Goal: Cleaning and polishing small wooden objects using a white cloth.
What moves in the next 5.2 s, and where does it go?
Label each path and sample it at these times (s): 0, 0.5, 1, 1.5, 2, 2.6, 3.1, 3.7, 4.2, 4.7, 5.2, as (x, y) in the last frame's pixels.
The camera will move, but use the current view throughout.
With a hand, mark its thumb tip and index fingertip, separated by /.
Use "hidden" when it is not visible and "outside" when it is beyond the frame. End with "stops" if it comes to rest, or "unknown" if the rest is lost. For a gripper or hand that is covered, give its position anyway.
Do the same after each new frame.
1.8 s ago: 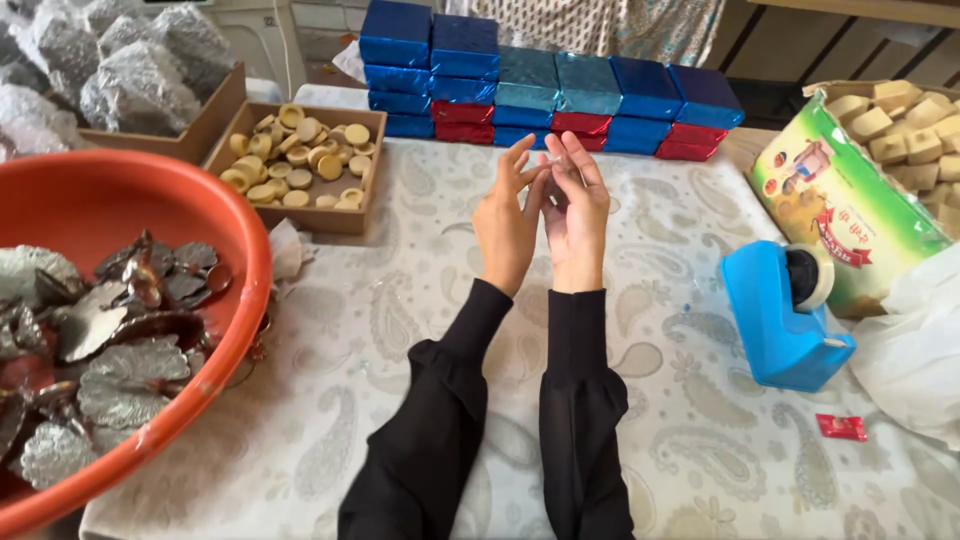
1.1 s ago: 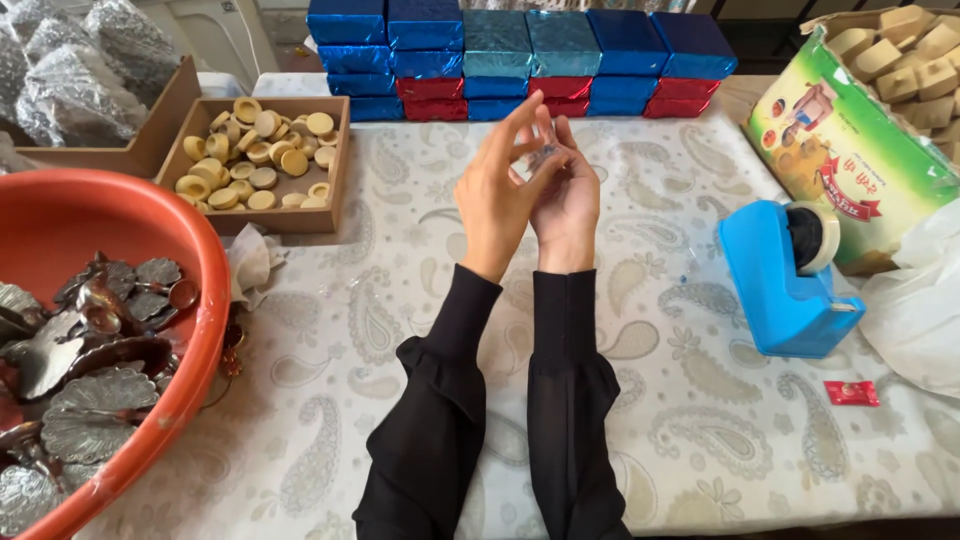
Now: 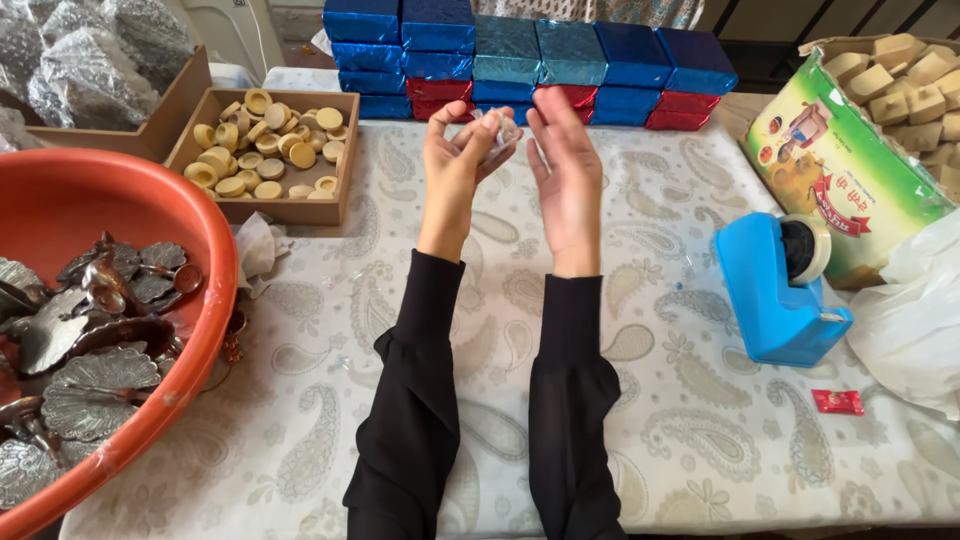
crumpled ball of clear tape: (506, 132) (501, 139) (496, 146) (490, 154) hidden hidden hidden (530, 141) (543, 132) (550, 117) (432, 123)
left hand: (490, 118)/(466, 105) (490, 112)/(519, 83) (467, 99)/(515, 74) (440, 104)/(482, 129) (526, 130)/(512, 81) (574, 151)/(583, 129) (556, 180)/(601, 147) (551, 162)/(544, 97) (539, 143)/(540, 110) (535, 117)/(544, 78) (397, 89)/(433, 105)
right hand: (554, 127)/(554, 89) (495, 131)/(493, 107) (493, 121)/(496, 115) (521, 132)/(510, 108) (550, 110)/(521, 95) (633, 133)/(619, 112) (698, 124)/(608, 74) (560, 139)/(542, 94) (563, 131)/(547, 102) (567, 121)/(555, 98) (465, 143)/(461, 109)

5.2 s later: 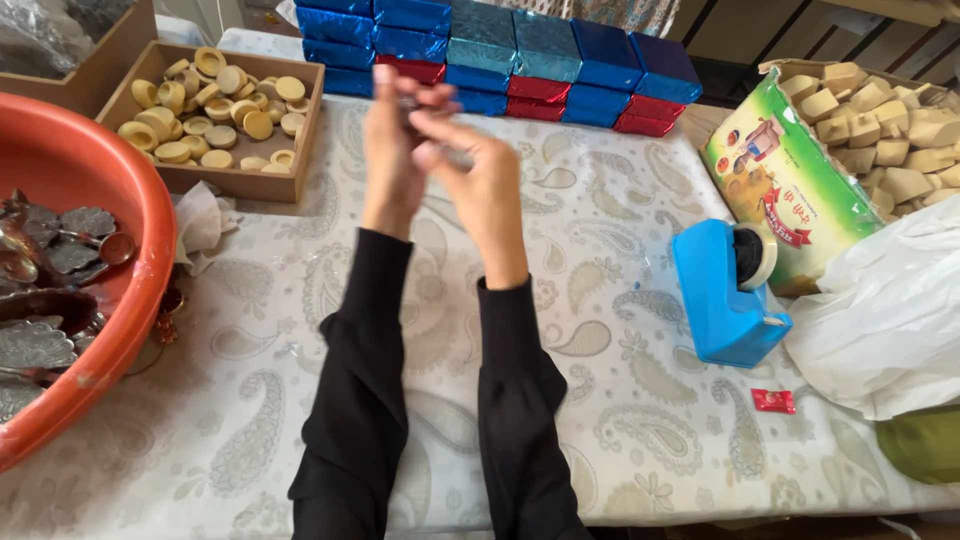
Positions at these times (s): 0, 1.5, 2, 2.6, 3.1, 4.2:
crumpled ball of clear tape: (410, 111) outside hidden hidden hidden hidden
left hand: (374, 72)/(411, 92) (395, 89)/(414, 48) (422, 88)/(438, 77) (455, 88)/(469, 86) (610, 217)/(605, 204) (606, 249)/(609, 245)
right hand: (443, 134)/(440, 99) outside outside (905, 403)/(772, 328) (850, 153)/(804, 137) (874, 136)/(877, 115)

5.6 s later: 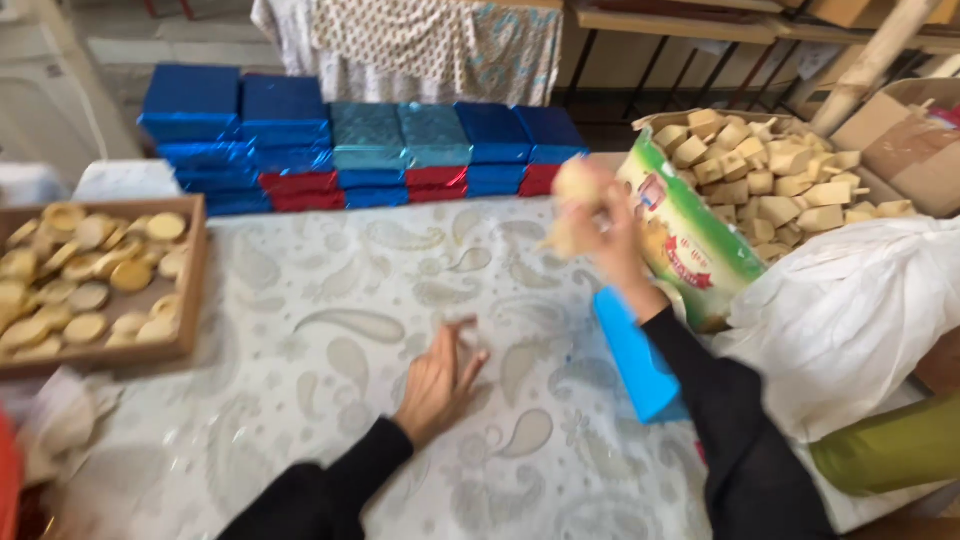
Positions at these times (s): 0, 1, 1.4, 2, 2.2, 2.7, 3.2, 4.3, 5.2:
wooden spinning top: (570, 235) (403, 342) (404, 369) (403, 391) (403, 391) (423, 379) (423, 376) (434, 388) hidden
wooden spinning top: (581, 185) (440, 365) (446, 328) (434, 344) (447, 346) (455, 328) stops
small white cloth: (63, 420) (63, 420) (63, 420) (245, 358) (294, 341) (474, 348) (419, 387) (436, 378) (414, 394)
left hand: (481, 355)/(468, 322) (405, 376)/(394, 346) (375, 377)/(393, 352) (92, 373)/(94, 343) (282, 368)/(288, 331) (440, 409)/(419, 357) (427, 399)/(415, 338) (435, 407)/(422, 348) (434, 414)/(415, 350)
right hand: (576, 208)/(588, 176) (430, 386)/(418, 350) (452, 331)/(447, 307) (436, 358)/(424, 332) (446, 357)/(445, 326) (493, 332)/(494, 315) (447, 393)/(424, 378) (447, 381)/(432, 369) (432, 394)/(424, 365)

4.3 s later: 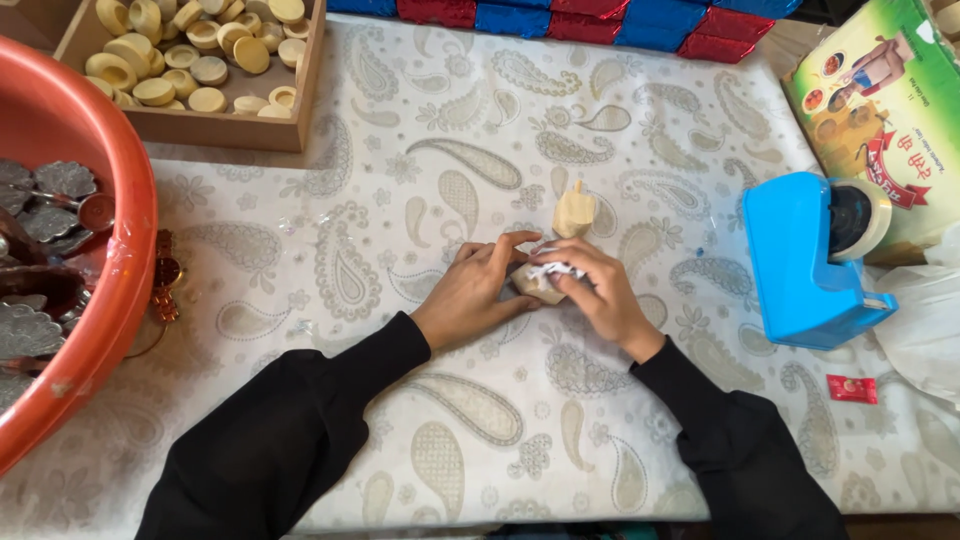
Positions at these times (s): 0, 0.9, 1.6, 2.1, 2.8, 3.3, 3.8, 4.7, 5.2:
wooden spinning top: (538, 283) hidden (525, 251) (515, 280) (551, 270) (523, 272) (547, 266) stops
small white cloth: (555, 270) (533, 294) (602, 277) (534, 293) (584, 272) (544, 292) (580, 267) (551, 274) (550, 265)
left hand: (540, 305)/(533, 235) (538, 312)/(525, 236) (528, 278)/(500, 237) (533, 313)/(523, 238) (542, 300)/(527, 260) (524, 283)/(519, 255) (522, 272)/(518, 257) (523, 281)/(517, 271) (518, 272)/(515, 264)
right hand: (556, 278)/(539, 262) (538, 290)/(534, 255) (574, 268)/(591, 257) (551, 283)/(532, 272) (570, 259)/(555, 246) (543, 300)/(531, 250) (584, 258)/(573, 234) (559, 261)/(542, 238) (552, 264)/(540, 241)

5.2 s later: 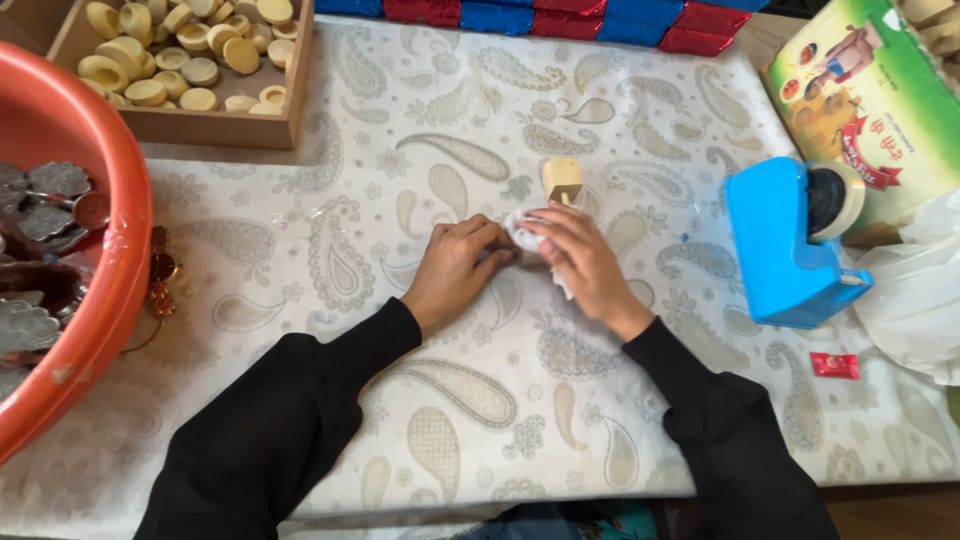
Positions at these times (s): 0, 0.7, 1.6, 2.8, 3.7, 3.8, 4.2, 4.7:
small white cloth: (528, 233) (558, 237) (518, 241) (526, 231) (521, 239) (531, 242) (539, 243) (515, 248)
right hand: (538, 248)/(525, 226) (560, 232)/(548, 215) (548, 252)/(533, 227) (554, 243)/(542, 224) (546, 251)/(529, 223) (548, 254)/(531, 224) (551, 248)/(539, 224) (539, 260)/(526, 230)

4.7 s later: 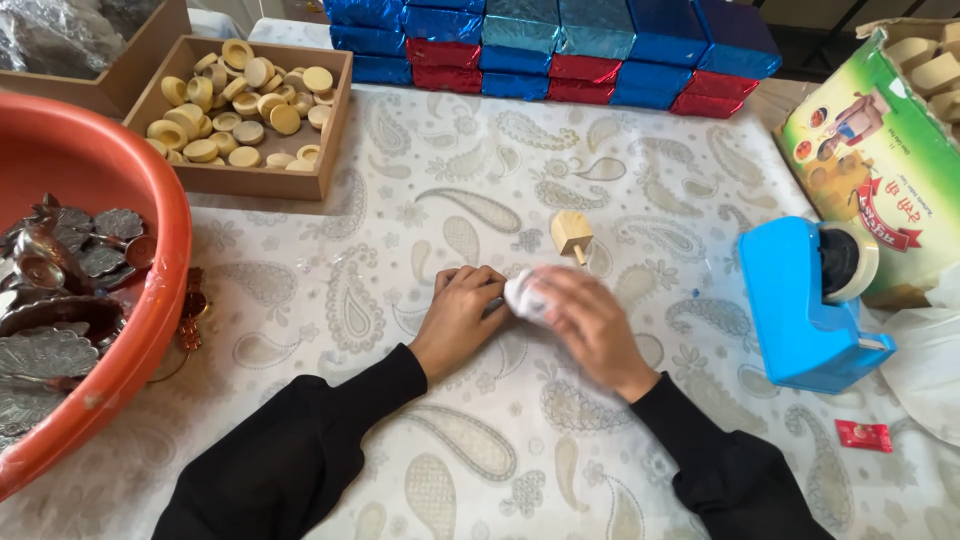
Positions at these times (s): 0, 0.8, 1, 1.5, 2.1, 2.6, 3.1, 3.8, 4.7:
wooden spinning top: (544, 306) (544, 302) (544, 301) (531, 308) (541, 314) (530, 317) (509, 307) (525, 303) (537, 290)
small white cloth: (526, 294) (524, 293) (551, 282) (530, 292) (537, 291) (528, 300) (519, 299) (526, 289) (566, 274)
right hand: (550, 306)/(537, 277) (540, 309)/(529, 285) (561, 283)/(547, 267) (544, 299)/(530, 279) (552, 295)/(534, 275) (550, 302)/(530, 286) (532, 313)/(517, 289) (549, 299)/(531, 282) (576, 283)/(558, 266)

